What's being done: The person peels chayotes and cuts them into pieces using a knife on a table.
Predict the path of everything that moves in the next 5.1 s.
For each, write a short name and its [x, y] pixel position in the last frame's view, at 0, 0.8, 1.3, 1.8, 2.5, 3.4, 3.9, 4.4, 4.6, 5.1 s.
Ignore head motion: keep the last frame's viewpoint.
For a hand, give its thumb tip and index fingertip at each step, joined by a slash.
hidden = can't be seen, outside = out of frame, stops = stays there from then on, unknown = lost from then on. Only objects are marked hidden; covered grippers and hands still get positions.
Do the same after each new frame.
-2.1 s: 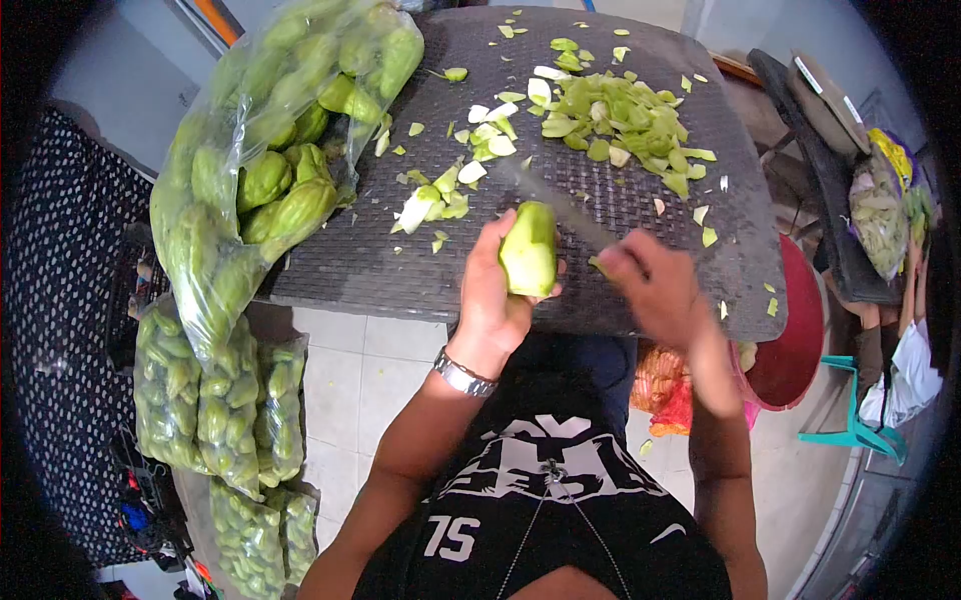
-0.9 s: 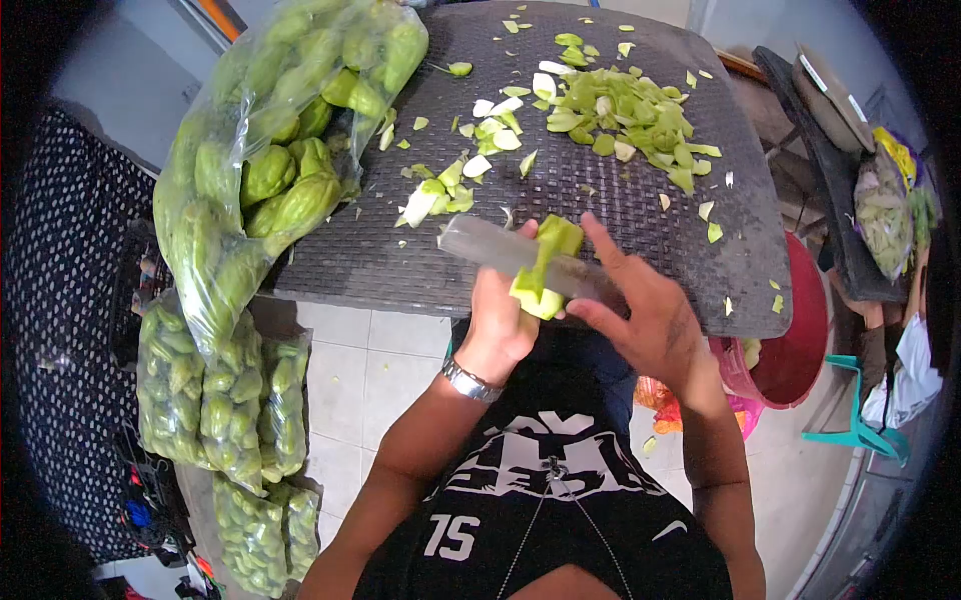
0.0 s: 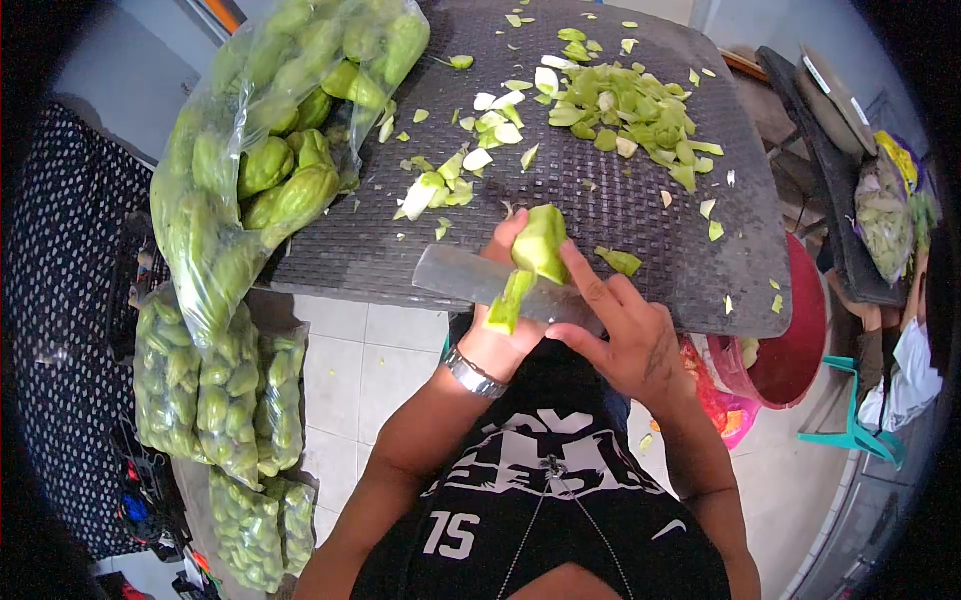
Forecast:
pale green chayote: [541, 246] [546, 239] [541, 248] [544, 263] [536, 254] [554, 237] [529, 245] [505, 211] [507, 214] [534, 229]
black-handled kitchen knife: [526, 292] [522, 271] [609, 208] [613, 189] [591, 214] [531, 276] [660, 177] [545, 212] [574, 204] [519, 270]
left hand: [511, 213]/[555, 221] [513, 206]/[554, 214] [516, 208]/[556, 217] [521, 218]/[562, 228] [502, 213]/[550, 217] [522, 208]/[562, 214] [507, 204]/[544, 215] [477, 170]/[502, 170] [473, 184]/[507, 181] [506, 192]/[540, 210]
right hand: [560, 337]/[574, 247] [557, 314]/[586, 222] [623, 239]/[649, 198] [639, 237]/[668, 197] [626, 271]/[656, 206] [572, 314]/[609, 223] [674, 218]/[691, 214] [576, 262]/[607, 222] [601, 244]/[637, 211] [551, 309]/[586, 238]

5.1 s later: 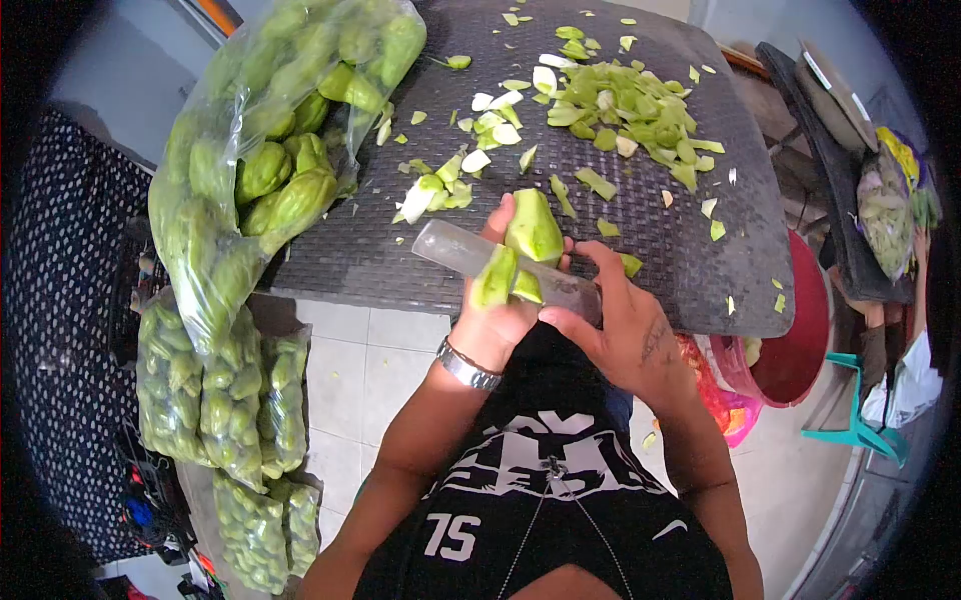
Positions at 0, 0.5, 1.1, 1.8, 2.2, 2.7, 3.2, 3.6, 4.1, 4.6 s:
pale green chayote: [533, 232] [535, 245] [531, 242] [549, 243] [547, 244] [542, 261] [548, 258] [539, 243] [553, 272] [523, 246]
black-handled kitchen knife: [518, 274] [554, 226] [634, 186] [524, 289] [534, 289] [603, 202] [539, 254] [599, 208] [568, 242] [678, 181]
left hand: [504, 195]/[539, 213] [492, 199]/[530, 202] [496, 204]/[542, 211] [524, 206]/[558, 216] [512, 203]/[551, 214] [519, 219]/[556, 230] [518, 230]/[549, 227] [513, 208]/[548, 212] [529, 235]/[559, 233] [498, 207]/[540, 215]
right hand: [550, 314]/[586, 242] [597, 277]/[628, 232] [659, 233]/[687, 219] [563, 327]/[600, 254] [578, 326]/[609, 263] [627, 257]/[658, 227] [586, 296]/[622, 238] [628, 256]/[656, 237] [605, 284]/[635, 237] [689, 220]/[703, 236]

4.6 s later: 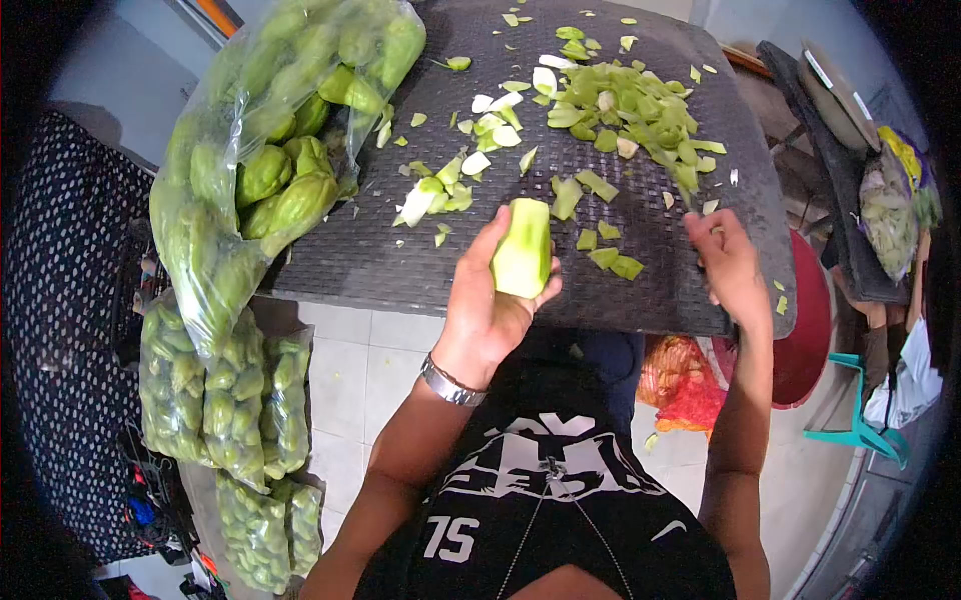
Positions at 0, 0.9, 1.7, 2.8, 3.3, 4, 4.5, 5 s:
pale green chayote: [522, 249] [549, 260] [534, 255] [548, 243] [536, 247] [538, 269] [546, 247] [546, 248]
black-handled kitchen knife: [679, 183] [593, 193] [653, 190] [524, 289] [631, 183] [639, 189] [523, 285] [524, 280]
left hand: [498, 210]/[539, 218] [522, 218]/[561, 231] [505, 208]/[553, 218] [516, 202]/[558, 217] [503, 202]/[548, 213] [518, 213]/[558, 230] [512, 209]/[555, 230] [509, 218]/[550, 228]
right hand: [690, 222]/[704, 238] [620, 244]/[640, 247] [662, 233]/[673, 255] [560, 336]/[591, 277] [654, 231]/[664, 250] [658, 232]/[678, 236] [556, 337]/[593, 292] [559, 328]/[595, 279]

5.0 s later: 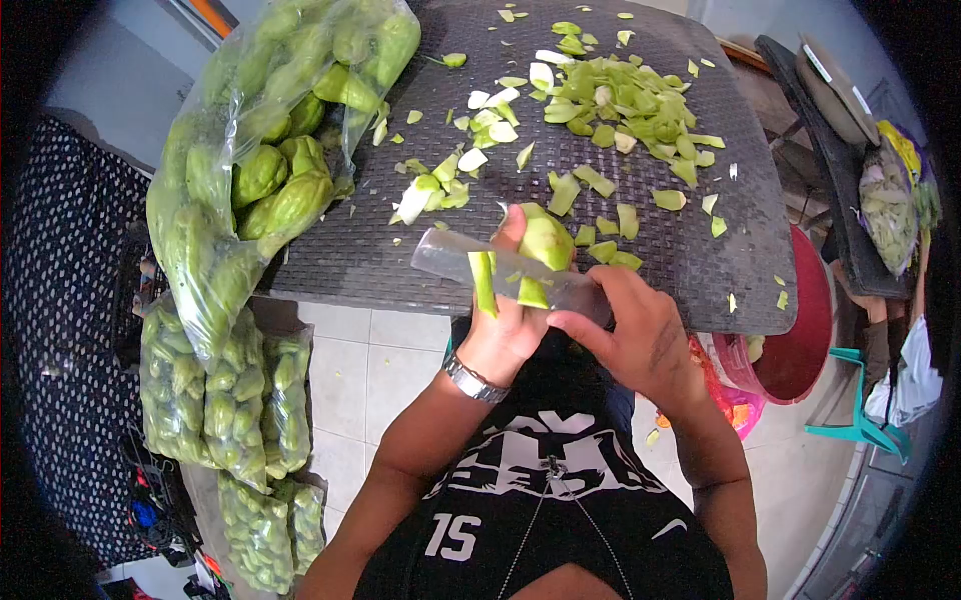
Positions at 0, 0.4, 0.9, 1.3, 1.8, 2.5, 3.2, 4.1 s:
black-handled kitchen knife: [521, 277] [613, 196] [528, 284] [572, 225] [542, 265] [524, 295] [561, 226] [564, 262]
left hand: [505, 215]/[547, 224] [504, 202]/[542, 204] [500, 209]/[546, 208] [509, 203]/[545, 206] [509, 214]/[551, 218] [515, 200]/[555, 214] [518, 213]/[557, 224] [500, 228]/[536, 231]
right hand: [557, 325]/[593, 276] [640, 253]/[657, 256] [560, 328]/[604, 288] [607, 278]/[634, 272] [581, 304]/[618, 272] [564, 335]/[602, 284] [607, 285]/[634, 267] [603, 295]/[627, 265]

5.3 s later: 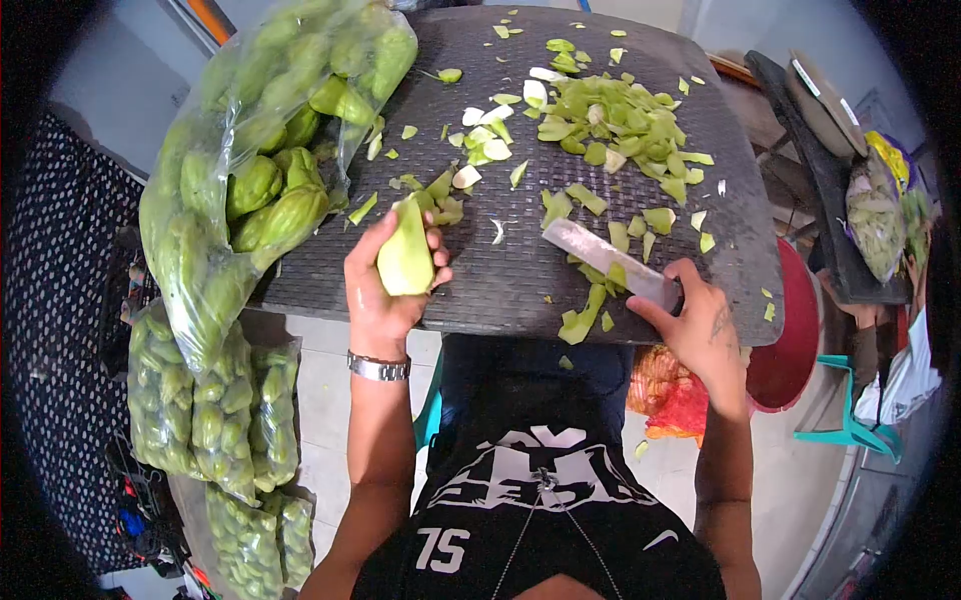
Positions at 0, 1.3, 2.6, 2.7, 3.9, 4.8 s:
pale green chayote: [405, 250] [522, 336] [380, 281] stops
black-handled kitchen knife: [616, 265] [512, 290] [387, 239] [386, 238] [382, 230] [383, 228]
small bunch of green peels: [595, 300] [595, 300] [557, 312] [555, 324] hidden hidden
left hand: [388, 216]/[431, 220] [538, 279]/[548, 280] [335, 229]/[383, 219] [337, 228]/[383, 218] [331, 226]/[385, 231] [332, 226]/[385, 231]
right hand: [642, 300]/[672, 280] [556, 284]/[581, 215] [580, 346]/[556, 312] [585, 341]/[566, 325] [569, 385]/[569, 377] [597, 365]/[597, 341]

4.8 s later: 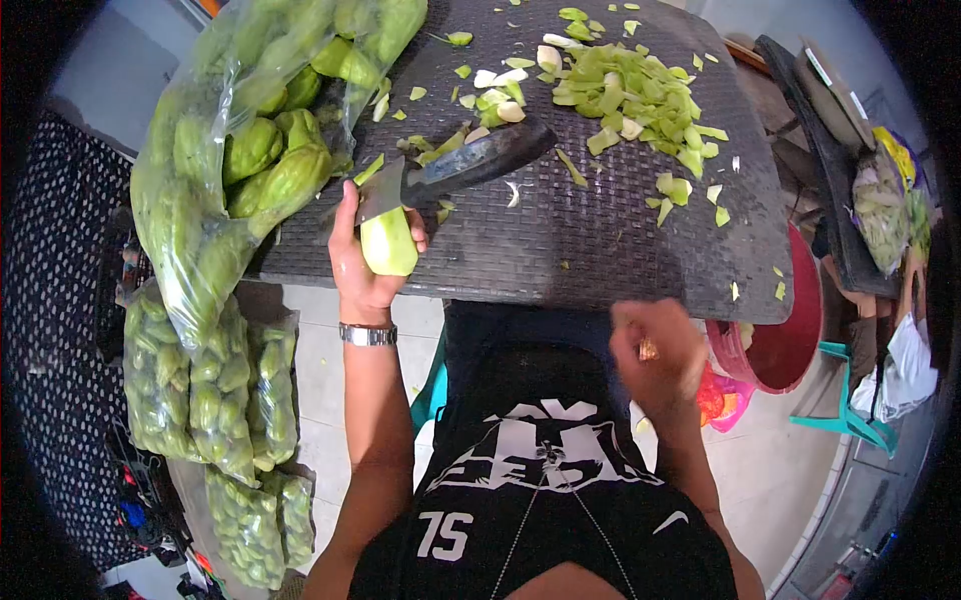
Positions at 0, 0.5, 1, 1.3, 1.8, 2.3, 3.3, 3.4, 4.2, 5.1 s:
pale green chayote: [387, 237] [452, 264] [517, 246] [538, 234] [551, 238] [552, 238] [558, 250] [562, 252] [552, 256] [561, 254]
black-handled kitchen knife: [393, 187] [463, 223] [641, 167] [584, 237] [558, 240] [557, 237] [541, 253] [544, 258] [521, 273] [522, 257]
left hand: [338, 186]/[396, 190] [441, 197]/[469, 210] [502, 196]/[529, 211] [525, 181]/[551, 188] [534, 184]/[560, 187] [529, 187]/[555, 191] [531, 200]/[559, 198] [532, 199]/[564, 194] [519, 190]/[551, 204] [508, 178]/[551, 203]
right hand: [617, 334]/[618, 309] [628, 317]/[654, 277] [647, 249]/[657, 221] [596, 301]/[596, 244] [604, 305]/[597, 226] [608, 299]/[594, 223] [585, 318]/[592, 225] [585, 318]/[592, 225] [565, 318]/[581, 232] [571, 319]/[595, 228]

